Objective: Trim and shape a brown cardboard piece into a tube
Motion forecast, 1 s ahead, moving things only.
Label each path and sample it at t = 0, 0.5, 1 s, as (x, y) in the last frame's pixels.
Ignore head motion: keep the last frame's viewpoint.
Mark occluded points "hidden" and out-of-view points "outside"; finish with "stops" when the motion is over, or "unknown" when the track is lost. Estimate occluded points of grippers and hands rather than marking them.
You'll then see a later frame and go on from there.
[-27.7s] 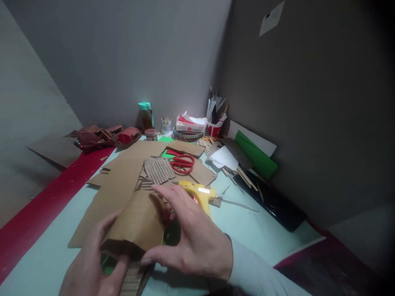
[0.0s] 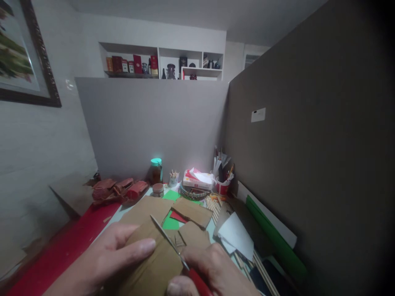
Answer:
curved brown cardboard piece: (153, 265) (157, 266) (161, 268)

